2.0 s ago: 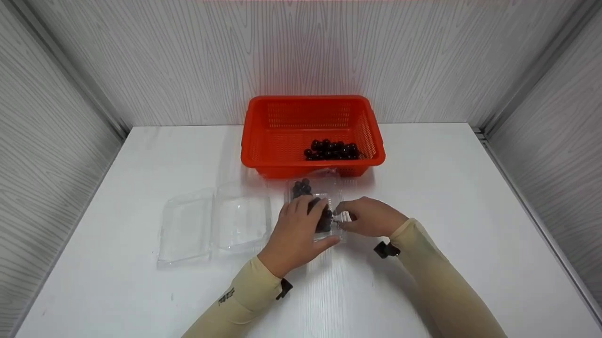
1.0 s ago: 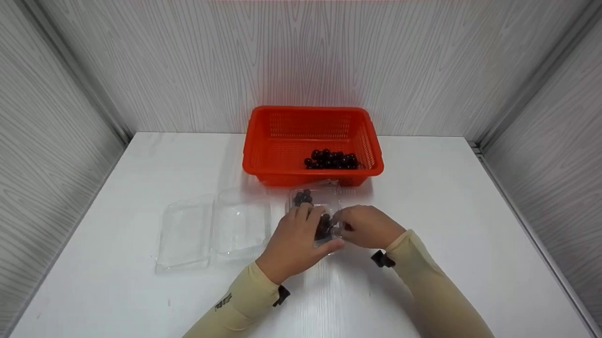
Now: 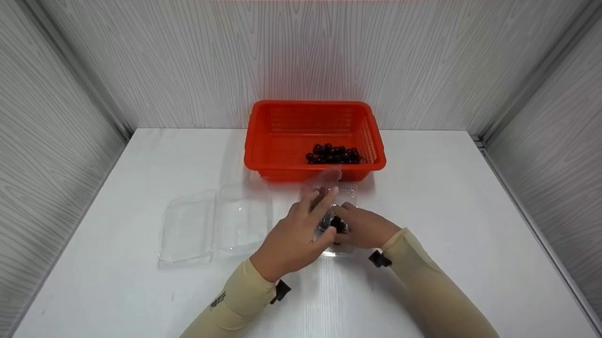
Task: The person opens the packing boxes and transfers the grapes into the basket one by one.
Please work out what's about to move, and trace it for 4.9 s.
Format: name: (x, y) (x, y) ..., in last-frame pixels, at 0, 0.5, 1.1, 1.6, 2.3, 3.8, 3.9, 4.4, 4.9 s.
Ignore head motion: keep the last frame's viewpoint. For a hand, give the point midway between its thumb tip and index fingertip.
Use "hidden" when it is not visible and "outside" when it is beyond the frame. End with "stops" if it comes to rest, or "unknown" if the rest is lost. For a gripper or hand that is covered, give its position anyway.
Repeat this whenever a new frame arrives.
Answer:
clear plastic clamshell box: (328, 216) (319, 217) (307, 218) stops
bunch of dark grapes: (328, 217) (328, 217) (328, 217) (328, 217) (328, 217) (327, 215) (327, 215) (326, 208) (333, 202)
left hand: (330, 203) (297, 190) (271, 185) (266, 202) (275, 202) (313, 220) stops
right hand: (324, 220) (325, 222) (327, 219) (331, 219) (328, 218) (324, 214) (325, 212) (325, 201) (330, 190)

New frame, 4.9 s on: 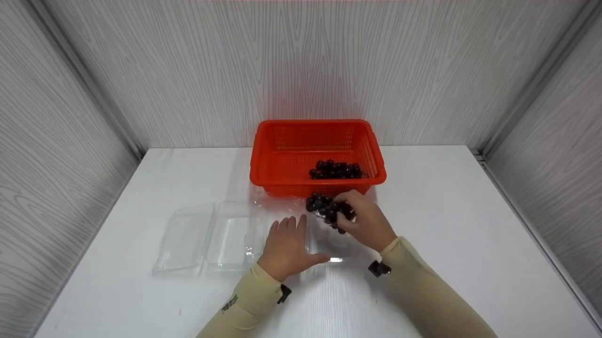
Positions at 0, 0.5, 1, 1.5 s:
bunch of dark grapes: (329, 210) (332, 207) (332, 204) (335, 198)
right hand: (333, 204) (335, 201) (336, 198) (340, 194)

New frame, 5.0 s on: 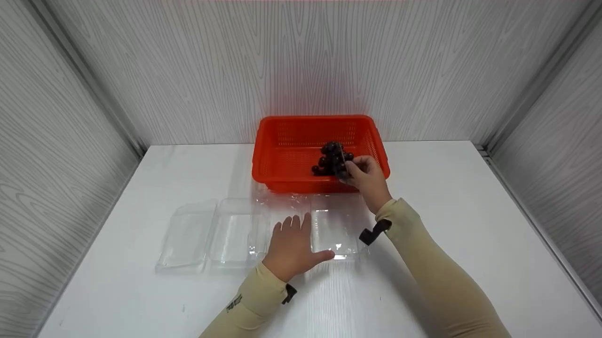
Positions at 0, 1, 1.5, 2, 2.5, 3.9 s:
clear plastic clamshell box: (311, 227) (311, 227) (311, 227) (311, 227) (316, 229) (330, 229)
bunch of dark grapes: (337, 160) (294, 167) stops
left hand: (317, 230) (319, 231) (319, 231) (320, 230) (321, 230) (329, 242)
right hand: (344, 159) (327, 190) (330, 232) (332, 246) (332, 254) (346, 243)

